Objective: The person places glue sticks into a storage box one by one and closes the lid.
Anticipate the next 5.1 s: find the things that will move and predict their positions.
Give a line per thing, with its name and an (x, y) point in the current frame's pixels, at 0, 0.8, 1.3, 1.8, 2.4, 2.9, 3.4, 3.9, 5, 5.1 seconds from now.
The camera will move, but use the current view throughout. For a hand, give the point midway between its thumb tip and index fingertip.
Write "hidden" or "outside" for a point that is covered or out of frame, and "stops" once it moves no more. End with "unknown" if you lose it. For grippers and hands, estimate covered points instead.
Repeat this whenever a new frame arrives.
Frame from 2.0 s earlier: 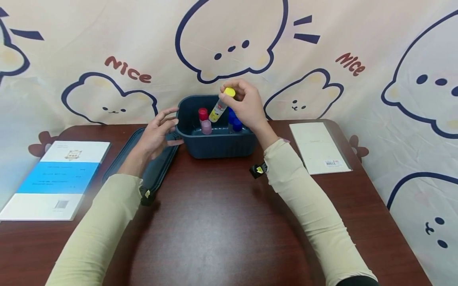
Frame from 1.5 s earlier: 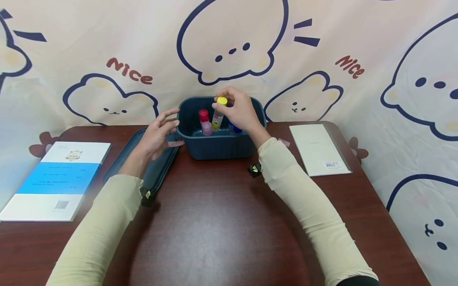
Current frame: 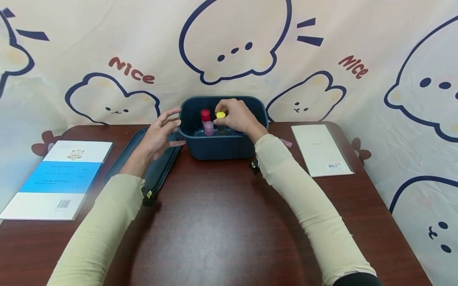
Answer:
left hand: (176, 114) (177, 114) (177, 114) (174, 114) (161, 119) (152, 125) (144, 134) (135, 139) (123, 148) (123, 150)
right hand: (210, 117) (210, 116) (212, 113) (216, 109) (233, 102) (247, 103) (255, 106) (258, 111) stops

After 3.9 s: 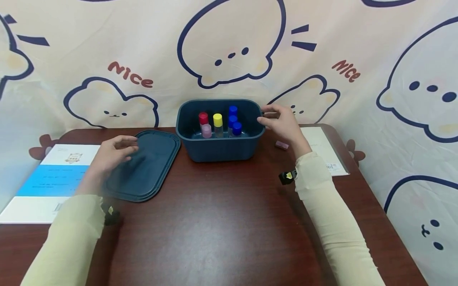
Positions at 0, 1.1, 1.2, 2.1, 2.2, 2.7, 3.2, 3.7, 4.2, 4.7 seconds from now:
dark teal storage box lid: (142, 165) (141, 167) (143, 167) (152, 159) (152, 158) (150, 151) (145, 143) (138, 134) (140, 125) (153, 123)
left hand: (133, 142) (122, 151) (122, 152) (123, 148) (122, 146) (115, 143) (110, 136) (103, 126) (103, 121) (115, 119)
right hand: (255, 113) (255, 115) (255, 115) (254, 115) (254, 115) (257, 112) (260, 102) (243, 107) (225, 116) (209, 119)

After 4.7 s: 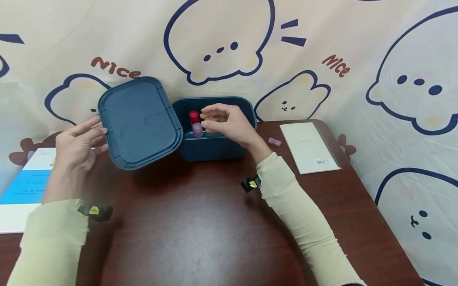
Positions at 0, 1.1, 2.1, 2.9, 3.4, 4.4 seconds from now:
dark teal storage box lid: (140, 122) (153, 115) (170, 115) (181, 93) (177, 76) (173, 86)
left hand: (100, 119) (112, 117) (124, 100) (127, 83) (122, 73) (116, 74)
right hand: (199, 117) (188, 116) (207, 112) (222, 96) (225, 88) (231, 91)

